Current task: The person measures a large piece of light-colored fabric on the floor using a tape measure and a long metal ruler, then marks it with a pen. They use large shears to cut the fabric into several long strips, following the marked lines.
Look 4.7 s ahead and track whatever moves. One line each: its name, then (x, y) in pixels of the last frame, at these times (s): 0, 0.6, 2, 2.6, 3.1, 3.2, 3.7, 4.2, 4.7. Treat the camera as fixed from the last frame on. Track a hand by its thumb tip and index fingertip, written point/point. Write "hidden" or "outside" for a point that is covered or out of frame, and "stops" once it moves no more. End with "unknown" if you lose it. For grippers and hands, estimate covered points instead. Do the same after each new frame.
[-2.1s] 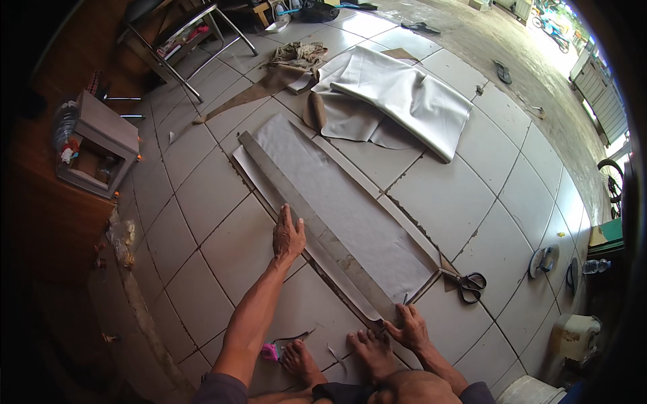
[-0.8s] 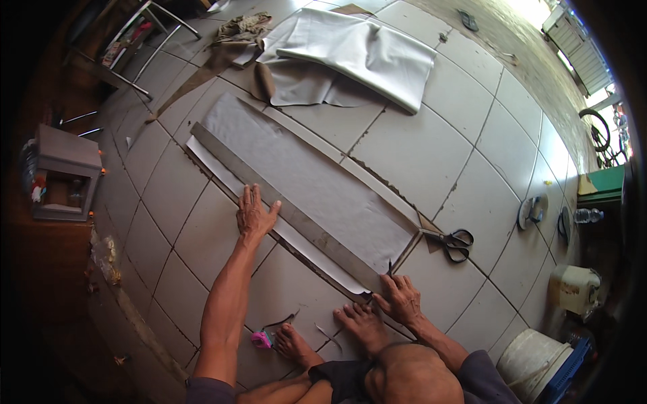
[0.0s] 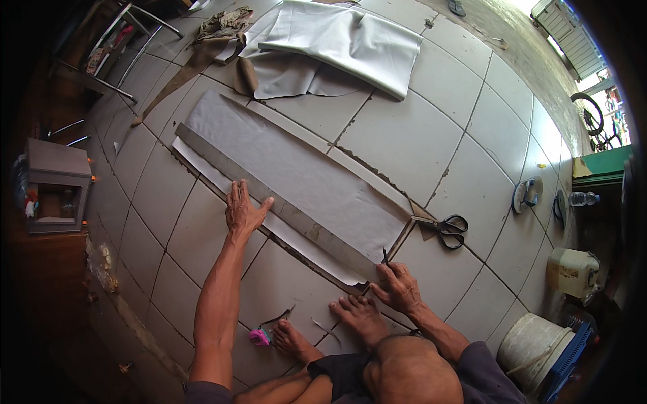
long metal ruler: (276, 206) (276, 204) (283, 206) (280, 202) (275, 196) (273, 196) (251, 176) (248, 175) (246, 175)
black pen: (385, 258) (386, 258) (381, 256) (302, 208) (294, 199) (281, 190) (191, 125) (210, 136) (187, 122)
right hand: (375, 287)/(382, 266) (378, 281)/(384, 262) (380, 259)/(382, 256) (303, 211)/(305, 209) (298, 201)/(299, 198) (285, 191)/(285, 188) (193, 124)/(194, 124) (212, 134)/(214, 133) (188, 119)/(188, 119)

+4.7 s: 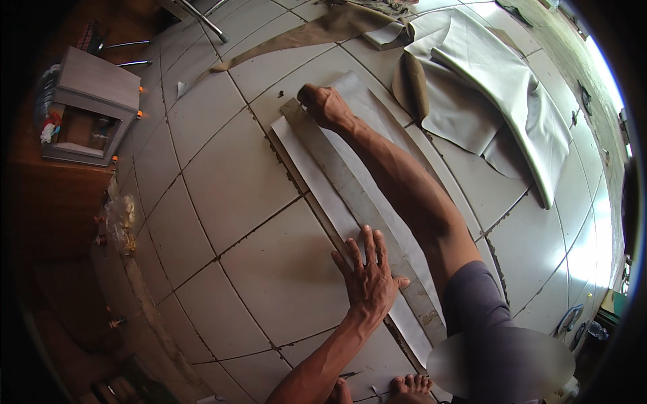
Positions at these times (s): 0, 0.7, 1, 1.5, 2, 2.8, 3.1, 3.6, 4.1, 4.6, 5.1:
long metal ruler: (371, 218) (380, 225) (387, 242) (393, 261) (394, 237) (508, 234) stops
black pen: (302, 102) (385, 221) (452, 313) (452, 311) (447, 320) (406, 361) (401, 373) (478, 308) (471, 314) (449, 308) (423, 309)
pink tape measure: hidden hidden hidden (318, 395) (308, 400) outside outside (328, 396) (316, 382) stops
left hand: (403, 279)/(377, 233) (400, 272)/(374, 225) (398, 267)/(368, 226) (315, 375)/(303, 358) (304, 371)/(297, 362) (396, 390)/(390, 366) (397, 403)/(388, 370) (335, 369)/(329, 361) (326, 357)/(311, 357) stops
right hand: (305, 97)/(304, 97) (391, 228)/(387, 215) (430, 335)/(447, 318) (427, 333)/(444, 317) (439, 330)/(443, 322) (410, 374)/(409, 358) (384, 396)/(392, 373) (464, 311)/(460, 312) (464, 314)/(465, 310) (457, 302)/(449, 303) (421, 307)/(422, 303)

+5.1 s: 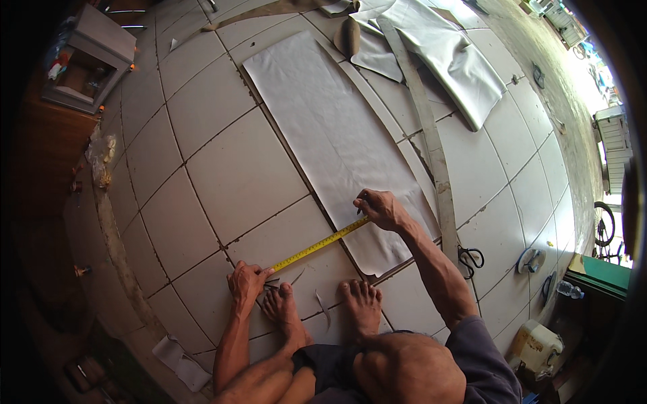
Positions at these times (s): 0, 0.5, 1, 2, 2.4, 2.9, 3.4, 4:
black pen: (360, 207) (356, 208) (356, 209) (349, 211) (341, 216) (340, 215) (340, 216) (390, 185)
pink tape measure: (254, 278) (254, 277) (254, 277) (253, 278) (254, 278) (254, 278) (254, 278) (239, 277)
left hand: (271, 270)/(257, 271) (269, 271)/(255, 266) (269, 272)/(255, 261) (269, 273)/(258, 270) (271, 272)/(259, 273) (272, 272)/(261, 275) (272, 271)/(259, 274) (253, 267)/(246, 275)
right hand: (356, 202)/(359, 204) (353, 209)/(358, 210) (353, 208)/(359, 209) (345, 213)/(348, 213) (339, 218)/(344, 218) (339, 218)/(345, 217) (339, 219)/(345, 219) (377, 207)/(383, 187)

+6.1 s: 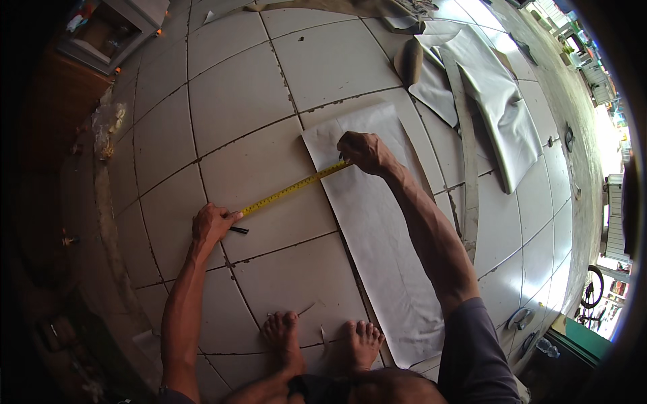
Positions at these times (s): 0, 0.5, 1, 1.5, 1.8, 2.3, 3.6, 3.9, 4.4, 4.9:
long metal ruler: (470, 157) (470, 157) (470, 157) (470, 157) (470, 157) (470, 157) (468, 172) (478, 169) (399, 217) (370, 229)
black pen: (342, 155) (341, 152) (341, 153) (341, 152) (333, 151) (325, 159) (471, 271) (489, 274) (428, 315) (402, 306)
pink tape measure: (220, 220) (222, 216) (222, 216) (222, 216) (223, 216) (222, 217) hidden (215, 265) stops
left hand: (242, 216)/(226, 222) (243, 212)/(227, 217) (243, 212)/(227, 218) (244, 212)/(227, 218) (244, 212)/(228, 216) (244, 212)/(228, 216) (203, 240)/(187, 233) (329, 255)/(335, 227) (379, 204)/(386, 179) (327, 169)/(320, 148)
right hand: (343, 148)/(345, 150) (344, 147)/(343, 147) (344, 148)/(343, 147) (343, 145)/(342, 147) (335, 144)/(335, 147) (330, 156)/(327, 157) (457, 275)/(473, 269) (474, 279)/(479, 275) (404, 328)/(427, 312) (379, 321)/(399, 304)

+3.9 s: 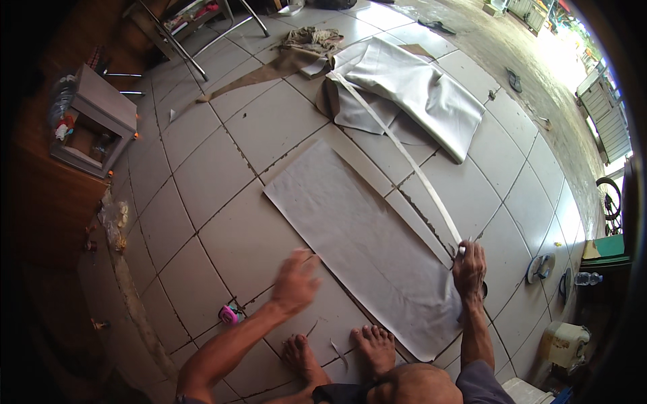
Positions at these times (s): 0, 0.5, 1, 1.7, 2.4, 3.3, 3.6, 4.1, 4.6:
long metal ruler: (409, 160) (351, 228) (335, 246) (335, 246) (343, 251) (335, 243) (335, 244) (333, 243) (327, 229)
black pen: (472, 243) (427, 304) (402, 305) (398, 308) (430, 341) (430, 342) (429, 342) (406, 285) (302, 185)
left hand: (317, 280)/(313, 256) (348, 227)/(346, 204) (295, 214)/(285, 200) (304, 216)/(291, 198) (299, 212)/(288, 195) (305, 215)/(291, 197) (316, 222)/(293, 196) (330, 238)/(296, 198) (335, 239)/(300, 199)
right hand: (461, 255)/(462, 249) (411, 325)/(423, 301) (387, 327)/(396, 304) (385, 327)/(393, 309) (417, 356)/(425, 343) (421, 352)/(424, 343) (423, 352)/(426, 343) (403, 292)/(405, 285) (304, 182)/(306, 180)

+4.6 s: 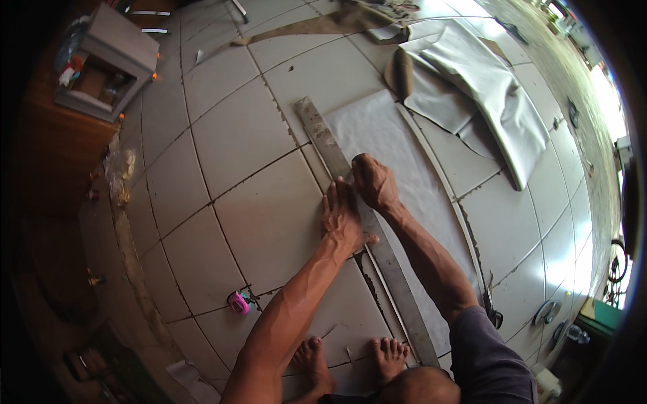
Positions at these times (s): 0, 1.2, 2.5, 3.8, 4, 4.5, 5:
long metal ruler: (371, 228) (369, 232) (379, 251) (377, 250) (381, 256) (376, 272) (368, 269)
black pen: (353, 169) (389, 239) (428, 292) (437, 351) (446, 357) (428, 365) (428, 365)
left hand: (376, 239)/(345, 184) (373, 238)/(344, 184) (393, 292)/(377, 249) (409, 316)/(389, 276) (411, 316)/(390, 275) (388, 288)/(362, 257) (373, 266)/(347, 239)
right hand: (356, 166)/(358, 164) (389, 244)/(390, 238) (429, 297)/(428, 290) (434, 353)/(436, 349) (431, 369)/(438, 360) (411, 378)/(423, 367) (411, 380)/(422, 369)

